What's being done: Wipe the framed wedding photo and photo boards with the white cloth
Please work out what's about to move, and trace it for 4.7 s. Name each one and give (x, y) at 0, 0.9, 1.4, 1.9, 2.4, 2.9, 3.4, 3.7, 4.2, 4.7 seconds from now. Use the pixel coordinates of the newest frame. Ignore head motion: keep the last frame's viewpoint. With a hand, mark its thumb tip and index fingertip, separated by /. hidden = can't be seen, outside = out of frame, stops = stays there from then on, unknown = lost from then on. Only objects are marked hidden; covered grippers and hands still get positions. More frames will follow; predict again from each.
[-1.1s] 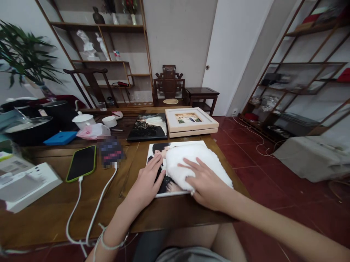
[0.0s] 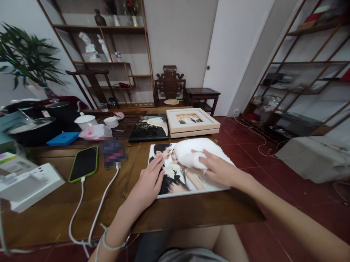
white fluffy cloth: (201, 156) (201, 158) (198, 177) (203, 149) (198, 184) (187, 147) (190, 146) (206, 148) (205, 171) (208, 155)
left hand: (164, 171)/(167, 160) (163, 171)/(167, 159) (163, 171)/(168, 159) (163, 169)/(164, 156) (163, 168)/(161, 152) (167, 173)/(170, 164) (166, 172)/(170, 162) (164, 169)/(165, 158) stops
right hand: (205, 169)/(194, 168) (197, 174)/(189, 172) (196, 205)/(183, 202) (196, 159)/(187, 157) (207, 214)/(191, 215) (180, 153)/(179, 158) (187, 153)/(186, 156) (206, 160)/(200, 161) (211, 196)/(199, 197) (205, 170)/(196, 168)

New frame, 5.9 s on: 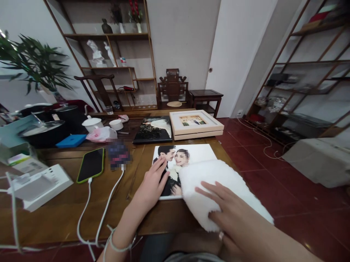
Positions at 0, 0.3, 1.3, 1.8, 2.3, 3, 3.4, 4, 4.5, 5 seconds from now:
white fluffy cloth: (221, 194) (211, 167) (203, 160) (207, 175) (193, 152) (209, 185) (207, 153) (200, 169) (205, 183) (204, 161)
right hand: (220, 223)/(207, 220) (211, 185)/(203, 186) (191, 173)/(188, 170) (189, 197)/(184, 190) (182, 165)/(178, 163) (201, 212)/(193, 206) (194, 162)/(192, 161) (189, 188)/(181, 182) (195, 211)/(187, 207) (194, 176)/(188, 174)

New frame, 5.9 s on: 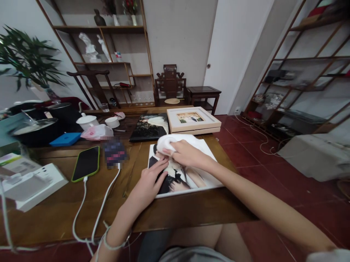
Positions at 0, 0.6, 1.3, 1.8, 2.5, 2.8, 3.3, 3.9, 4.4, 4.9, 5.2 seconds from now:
white fluffy cloth: (185, 148) (205, 145) (203, 154) (210, 175) (203, 146) (217, 188) (198, 147) (209, 188) (193, 144) (209, 187) (193, 152)
left hand: (167, 172)/(171, 164) (166, 171)/(171, 164) (167, 174)/(169, 161) stops
right hand: (167, 151)/(170, 155) (196, 151)/(197, 155) (195, 165)/(190, 165) (200, 199)/(193, 197) (194, 154)/(195, 158) (215, 216)/(208, 219) (188, 154)/(187, 156) (203, 214)/(197, 214) (182, 150)/(184, 154) (201, 213)/(195, 213) (182, 160)/(184, 162)

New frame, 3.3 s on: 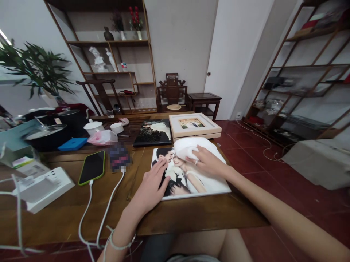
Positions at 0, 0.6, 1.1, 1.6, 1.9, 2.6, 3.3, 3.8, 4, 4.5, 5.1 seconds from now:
white fluffy cloth: (199, 151) (211, 192) (195, 149) (210, 191) (195, 157) (204, 182) (203, 182) (202, 154) (184, 165) (223, 175) (178, 153)
left hand: (169, 176)/(171, 164) (169, 176)/(170, 163) (169, 176)/(170, 163) (170, 176)/(171, 163) (169, 176)/(171, 163) (169, 176)/(170, 164) (165, 175)/(168, 162) (166, 173)/(168, 160) (160, 165)/(160, 155) (170, 175)/(171, 164) (170, 176)/(173, 167)
right hand: (189, 159)/(189, 161) (205, 218)/(199, 218) (184, 154)/(186, 158) (203, 217)/(197, 217) (184, 164)/(186, 166) (192, 202)/(189, 203) (200, 205)/(192, 206) (190, 162)/(187, 163) (179, 184)/(174, 184) (218, 192)/(212, 194) (160, 154)/(166, 159)

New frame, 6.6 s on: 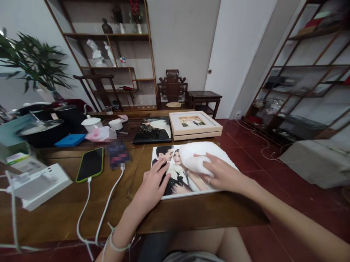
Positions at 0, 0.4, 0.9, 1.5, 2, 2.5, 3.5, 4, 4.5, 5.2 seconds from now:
white fluffy cloth: (207, 159) (209, 144) (224, 186) (206, 150) (229, 203) (202, 150) (197, 150) (203, 177) (193, 157) (205, 157)
right hand: (205, 174)/(201, 174) (202, 156)/(204, 163) (223, 205)/(220, 214) (211, 161)/(201, 165) (225, 221)/(223, 232) (202, 161)/(191, 163) (189, 162)/(184, 162) (196, 198)/(187, 199) (187, 168)/(177, 169) (199, 169)/(190, 170)

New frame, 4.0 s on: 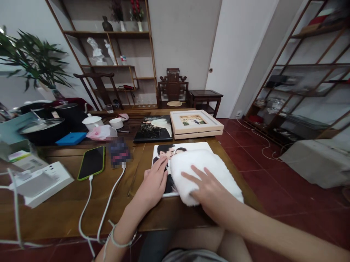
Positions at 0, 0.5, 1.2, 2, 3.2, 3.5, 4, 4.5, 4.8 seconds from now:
white fluffy cloth: (204, 176) (194, 156) (205, 156) (209, 162) (206, 158) (225, 190) (204, 147) (232, 197) (213, 165)
right hand: (196, 196)/(187, 198) (188, 167)/(177, 167) (200, 168)/(191, 169) (211, 178)/(199, 180) (210, 173)/(198, 175) (224, 210)/(213, 217) (205, 156)/(197, 160) (225, 216)/(219, 225) (218, 183)/(204, 186)

